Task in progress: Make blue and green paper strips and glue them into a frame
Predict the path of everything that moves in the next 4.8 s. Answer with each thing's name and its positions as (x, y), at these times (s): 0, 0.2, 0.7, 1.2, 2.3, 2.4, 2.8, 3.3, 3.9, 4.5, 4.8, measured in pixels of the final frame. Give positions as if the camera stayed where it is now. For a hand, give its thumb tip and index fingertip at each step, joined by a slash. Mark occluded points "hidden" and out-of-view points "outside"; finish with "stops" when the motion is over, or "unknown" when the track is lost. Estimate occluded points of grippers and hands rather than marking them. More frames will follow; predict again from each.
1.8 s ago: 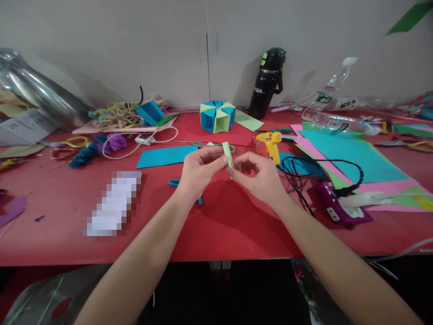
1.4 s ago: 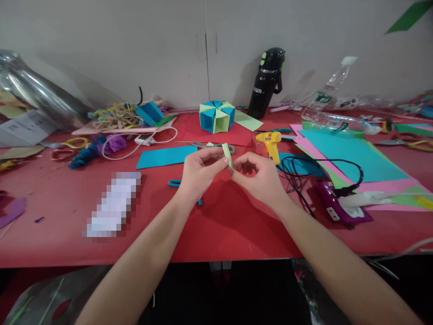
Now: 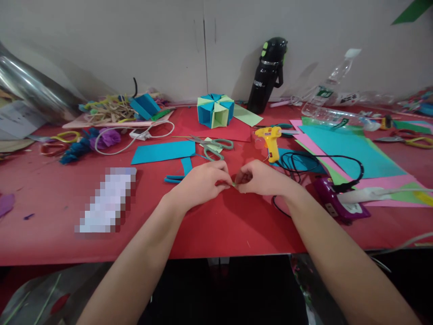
left hand: (227, 184)/(232, 188) (227, 184)/(231, 190) (224, 182)/(227, 191) (222, 182)/(228, 190) (224, 183)/(229, 189) (224, 183)/(229, 189) (223, 183)/(229, 190) (213, 174)/(218, 180) (218, 193)/(226, 191) (220, 190)/(227, 190) (219, 189)/(226, 190)
right hand: (240, 190)/(236, 190) (240, 191)/(235, 191) (241, 192)/(237, 193) (241, 188)/(239, 190) (238, 184)/(237, 187) (238, 184)/(237, 186) (239, 187)/(239, 192) (240, 187)/(239, 192) (240, 185)/(246, 191) (243, 182)/(245, 184) (241, 186)/(243, 185)

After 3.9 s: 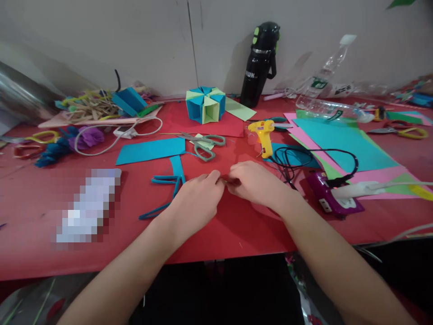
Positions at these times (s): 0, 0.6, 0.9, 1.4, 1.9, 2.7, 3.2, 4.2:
left hand: (208, 193)/(218, 191) (210, 190)/(219, 189) (210, 189)/(218, 189) (211, 189)/(218, 190) (212, 188)/(216, 191) (207, 185)/(223, 183) (205, 183)/(221, 183) (207, 181)/(221, 183)
right hand: (232, 184)/(238, 190) (235, 180)/(238, 182) (233, 185)/(236, 183) (236, 184)/(236, 186) (229, 184)/(231, 185) stops

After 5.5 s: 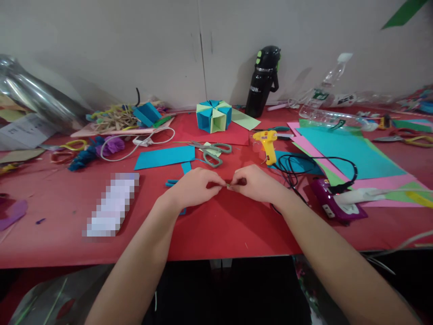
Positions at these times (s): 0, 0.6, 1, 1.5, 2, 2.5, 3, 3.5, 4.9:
left hand: (218, 187)/(227, 189) (215, 185)/(227, 187) (215, 183)/(227, 187) (212, 183)/(227, 187) (216, 180)/(228, 185) (216, 180)/(228, 184) (221, 178)/(228, 179) (220, 173)/(224, 172) (198, 153)/(199, 161)
right hand: (230, 186)/(232, 192) (233, 188)/(236, 191) (238, 187)/(236, 191) (237, 187)/(236, 189) (238, 187)/(236, 189) (236, 185)/(236, 188) (233, 181)/(234, 183) (232, 181)/(234, 184) (240, 187)/(241, 187)

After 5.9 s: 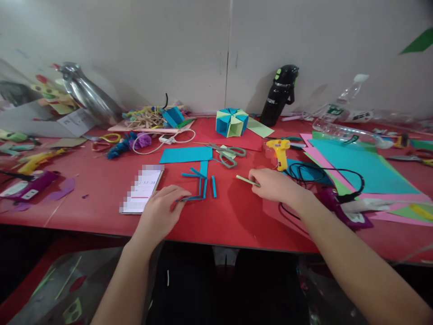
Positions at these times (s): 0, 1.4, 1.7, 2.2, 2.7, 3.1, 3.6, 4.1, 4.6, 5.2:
light green folded paper strip: (246, 181) (250, 183) (240, 185) (243, 162) (232, 145) (236, 148) (234, 151) (233, 151) (232, 149) (211, 141)
short blue folded paper strip: (214, 187) (214, 187) (214, 187) (211, 181) (230, 147) (233, 150) (232, 152) (232, 152) (230, 153) (211, 143)
long bent blue paper strip: (205, 188) (236, 186) stops
left hand: (184, 198)/(191, 198) (236, 203)/(234, 196) (201, 184)/(202, 183) (212, 188)/(209, 176) (235, 146)/(231, 137) (237, 147)/(235, 136) (235, 147)/(233, 138) (235, 148)/(234, 140) (234, 145)/(231, 139) (212, 134)/(206, 128)
right hand: (256, 185)/(254, 184) (260, 188)/(258, 187) (252, 188)/(250, 188) (244, 173)/(241, 163) (235, 157)/(231, 153) (238, 158)/(230, 153) (237, 161)/(228, 156) (237, 161)/(228, 156) (236, 159)/(229, 151) (226, 159)/(228, 154)

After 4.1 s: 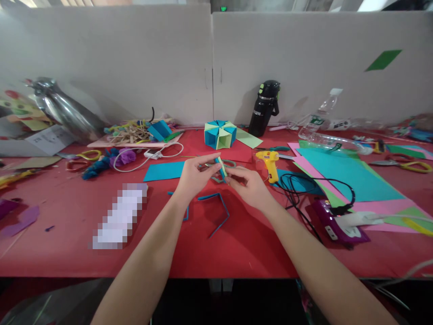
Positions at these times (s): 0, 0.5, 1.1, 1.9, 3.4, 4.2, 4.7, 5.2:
light green folded paper strip: (223, 168) (221, 166) (199, 157) (181, 144) (191, 141) stops
short blue folded paper strip: (221, 170) (219, 170) (198, 160) (178, 148) (188, 145) stops
scissors with pale green handles: (216, 177) (216, 177) (215, 169) (217, 170) (208, 170) (208, 170) (210, 170) (220, 160)
left hand: (223, 164)/(222, 156) (222, 162)/(219, 154) (199, 150)/(193, 144) (173, 147)/(169, 147) (182, 147)/(176, 146) (182, 141)/(178, 143) stops
right hand: (226, 178)/(217, 173) (225, 176)/(218, 168) (217, 174)/(219, 168) (209, 178)/(222, 173) (203, 175)/(212, 174) (201, 177)/(211, 177) (204, 176)/(212, 178) (212, 166)/(223, 167)

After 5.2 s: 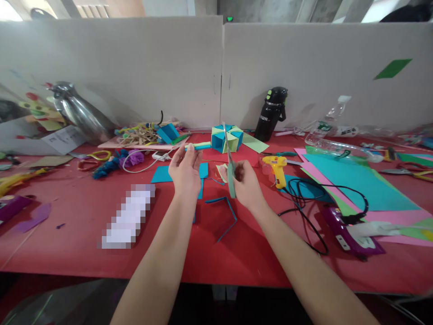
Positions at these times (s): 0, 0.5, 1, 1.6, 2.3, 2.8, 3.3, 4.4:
light green folded paper strip: (199, 144) (221, 164) (227, 167) (231, 168) (232, 172) stops
short blue folded paper strip: (200, 147) (219, 167) (224, 168) (228, 169) (229, 173) stops
scissors with pale green handles: (229, 163) (237, 176) (240, 180) (244, 189) (244, 189) (244, 189) (244, 189) hidden
left hand: (192, 144)/(188, 146) (222, 160)/(218, 154) (228, 167)/(224, 157) (232, 186)/(230, 155) (233, 186)/(232, 161) (235, 188)/(234, 161) (232, 188)/(233, 163) (231, 188)/(233, 166)
right hand: (222, 169)/(231, 170) (242, 176)/(241, 169) (226, 177)/(225, 176) (228, 175)/(229, 173) (232, 167)/(230, 175) (229, 171)/(235, 184) (228, 171)/(232, 182) (227, 173)/(232, 185)

